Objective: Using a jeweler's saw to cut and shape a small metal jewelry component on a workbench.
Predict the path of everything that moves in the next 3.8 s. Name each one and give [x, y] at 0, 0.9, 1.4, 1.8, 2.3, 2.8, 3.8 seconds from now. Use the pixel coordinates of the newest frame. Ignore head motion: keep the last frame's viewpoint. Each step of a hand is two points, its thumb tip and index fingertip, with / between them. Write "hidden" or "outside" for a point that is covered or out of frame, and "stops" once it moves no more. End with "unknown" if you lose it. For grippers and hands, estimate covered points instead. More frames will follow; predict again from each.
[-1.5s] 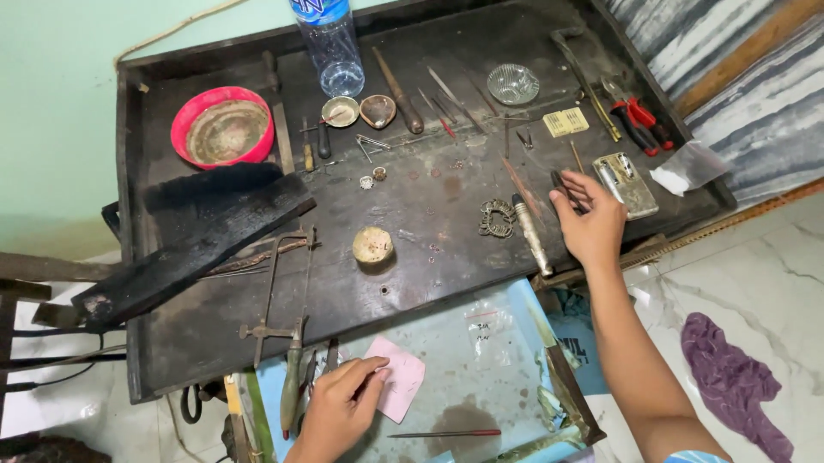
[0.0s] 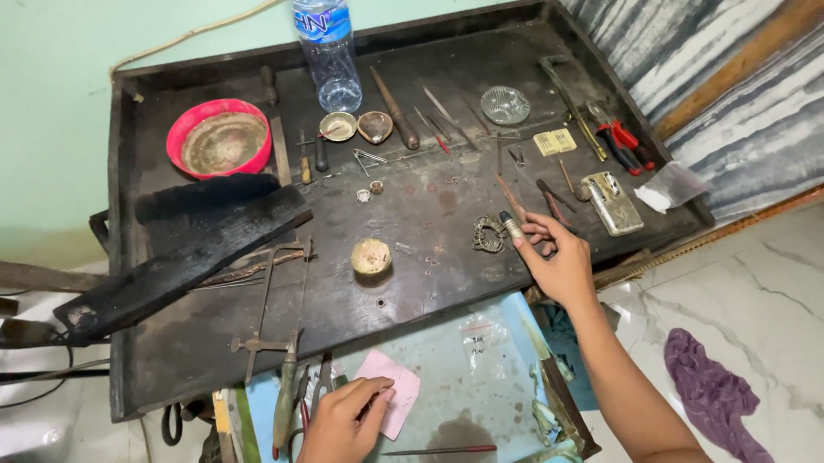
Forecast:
left hand: [387, 394]/[390, 385] [383, 393]/[386, 384] [383, 394]/[387, 384] [384, 394]/[387, 384] [377, 389]/[379, 381] [369, 382]/[371, 367] [357, 368]/[356, 352]
right hand: [519, 241]/[524, 217] [540, 237]/[544, 213] [543, 232]/[542, 208] [545, 232]/[549, 206] [519, 203]/[523, 182] [505, 164]/[496, 146] [470, 115]/[467, 110]

